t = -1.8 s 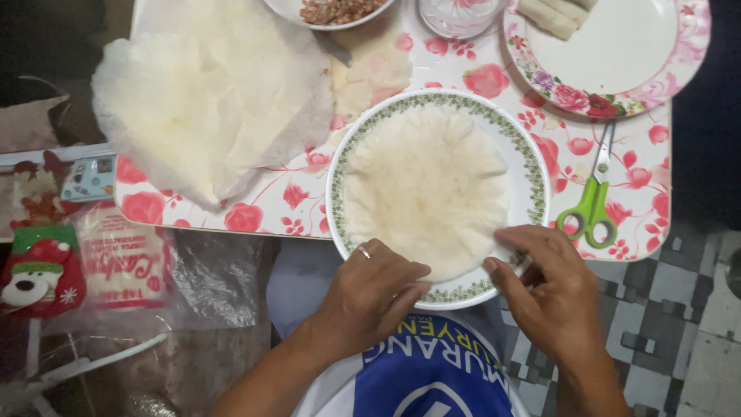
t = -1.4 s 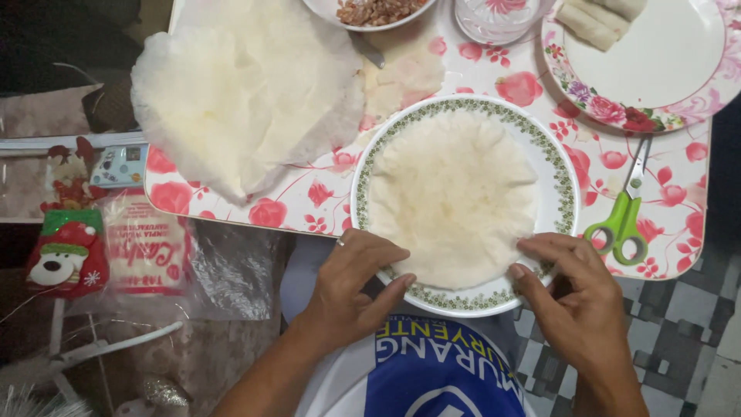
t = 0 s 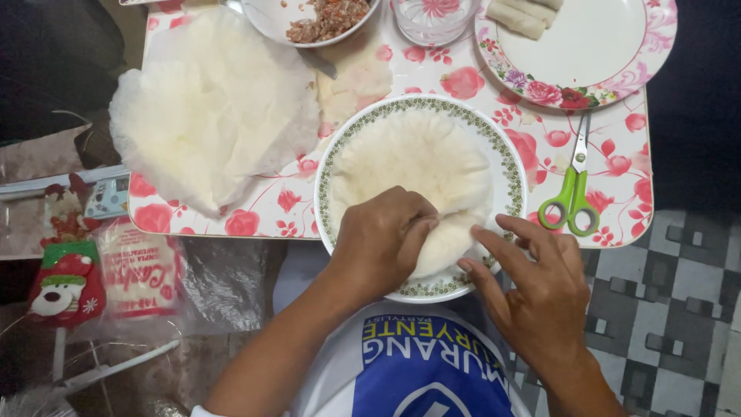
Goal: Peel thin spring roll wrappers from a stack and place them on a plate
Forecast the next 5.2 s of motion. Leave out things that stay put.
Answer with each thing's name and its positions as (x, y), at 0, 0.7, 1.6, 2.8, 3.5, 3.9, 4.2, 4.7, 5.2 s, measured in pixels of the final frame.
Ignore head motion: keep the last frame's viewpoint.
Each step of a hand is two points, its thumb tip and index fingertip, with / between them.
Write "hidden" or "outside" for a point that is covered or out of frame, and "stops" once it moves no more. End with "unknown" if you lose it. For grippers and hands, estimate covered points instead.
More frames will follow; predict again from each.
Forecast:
thin round spring roll wrapper: (417, 176) (408, 175) (407, 169) (410, 169) (407, 177) (400, 191) (397, 185) (398, 179) (399, 177)
left hand: (430, 221)/(433, 221) (415, 220)/(417, 223) (410, 213)/(410, 214) (404, 202)/(403, 207) (419, 225)/(421, 222) (411, 329)/(403, 330) (435, 304)/(412, 279) (429, 303)/(405, 280) (431, 312)/(410, 261)
right hand: (467, 254)/(475, 230) (446, 263)/(450, 241) (430, 272)/(442, 237) (423, 273)/(436, 236) (423, 234)/(440, 191) (409, 234)/(425, 225) (408, 225)/(426, 227) (417, 214)/(424, 209) (408, 220)/(404, 203)

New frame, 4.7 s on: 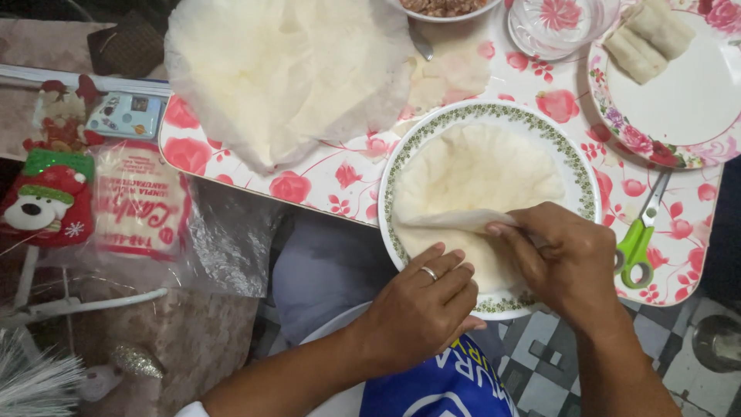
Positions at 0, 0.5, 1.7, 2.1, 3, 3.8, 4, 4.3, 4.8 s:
thin round spring roll wrapper: (477, 185) (482, 184) (477, 185) (480, 187) (480, 186) (481, 180) (483, 179) (486, 178) (491, 174)
left hand: (490, 323)/(469, 293) (487, 331)/(482, 275) (483, 338)/(470, 275) (482, 336)/(470, 275) (483, 330)/(468, 262) (489, 327)/(476, 255) stops
right hand: (493, 228)/(501, 224) (484, 232)/(486, 214) (503, 214)/(510, 214) (509, 213)/(524, 209) (501, 227)/(508, 211) (509, 196)/(535, 219) (511, 191)/(539, 215) (515, 186)/(542, 211) (525, 182)/(555, 212)

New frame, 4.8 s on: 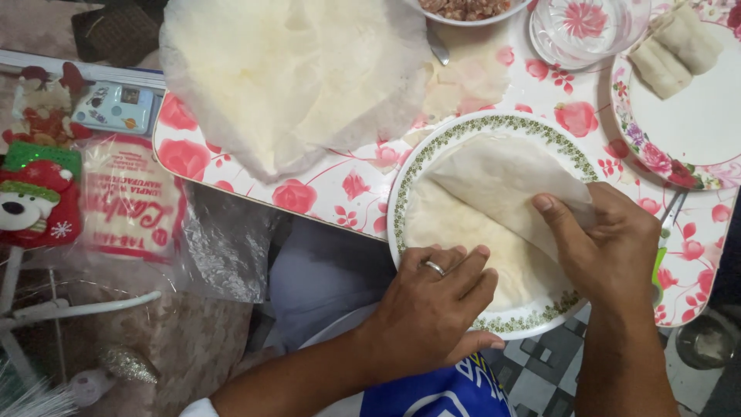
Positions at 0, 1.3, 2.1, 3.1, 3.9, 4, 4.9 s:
thin round spring roll wrapper: (507, 185) (515, 181) (524, 177) (529, 174) (528, 178) (526, 179) (528, 172)
left hand: (499, 348)/(489, 277) (499, 348)/(486, 278) (498, 348)/(482, 283) (497, 352)/(485, 284) (505, 329)/(501, 273) (505, 321)/(505, 260) (499, 318)/(501, 260)
right hand: (543, 197)/(573, 229) (560, 187)/(576, 217) (568, 180)/(581, 167) (579, 178)/(584, 167) (562, 195)/(570, 189) (556, 203)/(567, 187) (569, 188)/(580, 184)

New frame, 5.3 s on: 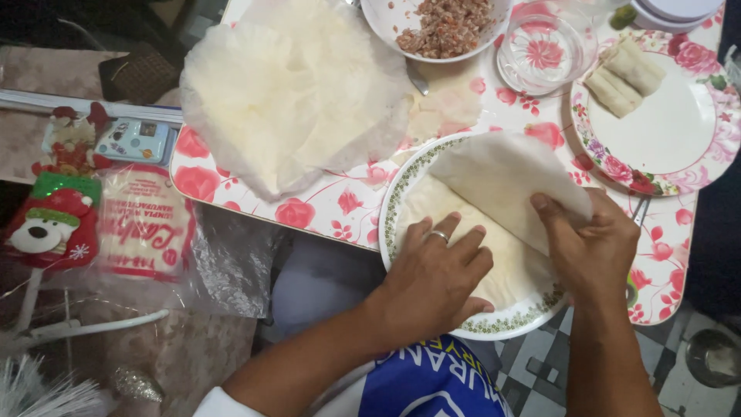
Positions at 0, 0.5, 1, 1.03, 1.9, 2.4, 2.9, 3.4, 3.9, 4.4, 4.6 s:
thin round spring roll wrapper: (505, 182) (555, 210) (548, 212) (547, 212) (525, 194) (548, 211) (530, 202) (524, 195) (523, 192) stops
left hand: (486, 311)/(482, 258) (539, 203)/(533, 197) (546, 191)/(517, 187) (543, 190)/(516, 186) (522, 167)/(488, 170) (552, 211)/(551, 180) (540, 182)/(516, 172) (533, 172)/(506, 164) (527, 165)/(499, 160) (529, 162)/(498, 158) (530, 160)/(499, 156)
right hand: (541, 197)/(550, 197) (552, 226)/(588, 213) (481, 291)/(501, 268) (482, 291)/(501, 269) (486, 290)/(501, 272) (497, 280)/(520, 257) (496, 275)/(518, 256) stops

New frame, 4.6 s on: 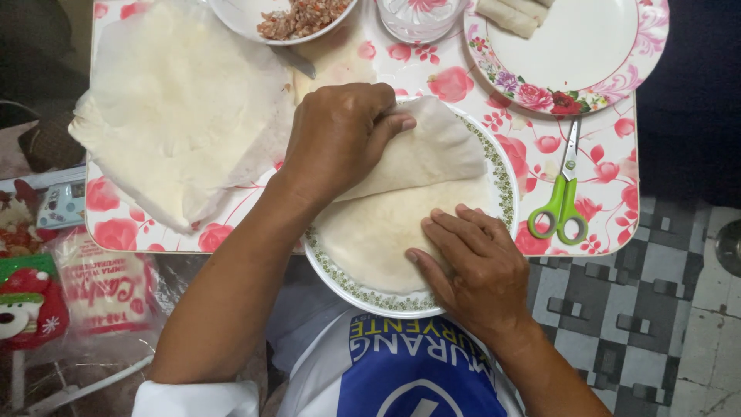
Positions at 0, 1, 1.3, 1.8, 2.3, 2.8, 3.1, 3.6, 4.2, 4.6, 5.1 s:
thin round spring roll wrapper: (411, 152) (403, 148) (401, 147) (389, 139) (378, 135) (355, 123) (351, 112) (353, 94) (351, 89) (350, 81) (351, 80)
left hand: (410, 120)/(373, 126) (394, 111)/(357, 128) (389, 106)/(351, 129) (368, 99)/(335, 121) (354, 97)/(325, 120) (316, 91)/(299, 116) (309, 75)/(288, 104) (301, 45)/(272, 87) (299, 41)/(269, 83) (296, 32)/(267, 69) (301, 30)/(270, 74)

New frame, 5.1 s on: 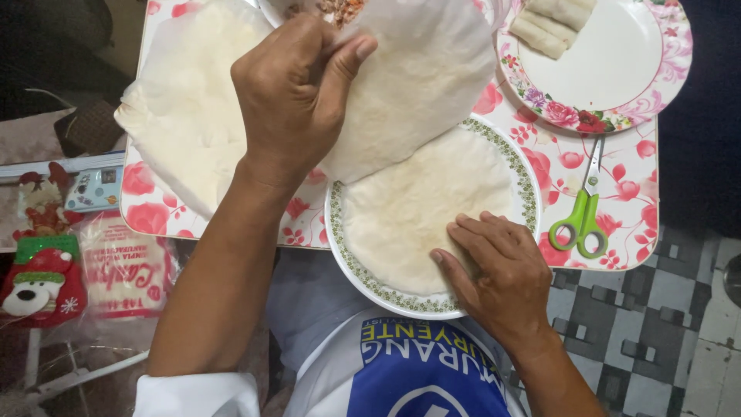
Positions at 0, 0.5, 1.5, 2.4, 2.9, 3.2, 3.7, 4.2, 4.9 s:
thin round spring roll wrapper: (404, 81) (412, 100) (409, 110) (382, 110) (372, 94) (365, 85) (328, 74) (420, 160) (445, 222)
left hand: (365, 33)/(330, 71) (391, 69)/(346, 101) (391, 89)/(356, 113) (365, 66)/(330, 99) (345, 47)/(310, 80) (334, 36)/(309, 70) (307, 26)/(281, 54) (421, 182)/(393, 201) (479, 320)/(465, 275)
right hand: (436, 249)/(450, 230) (436, 247)/(450, 229) (435, 248)/(449, 229) (387, 213)/(403, 163) (386, 212)/(403, 164) (386, 212)/(402, 165) (386, 214)/(402, 167) (417, 231)/(420, 186) (483, 292)/(488, 252)

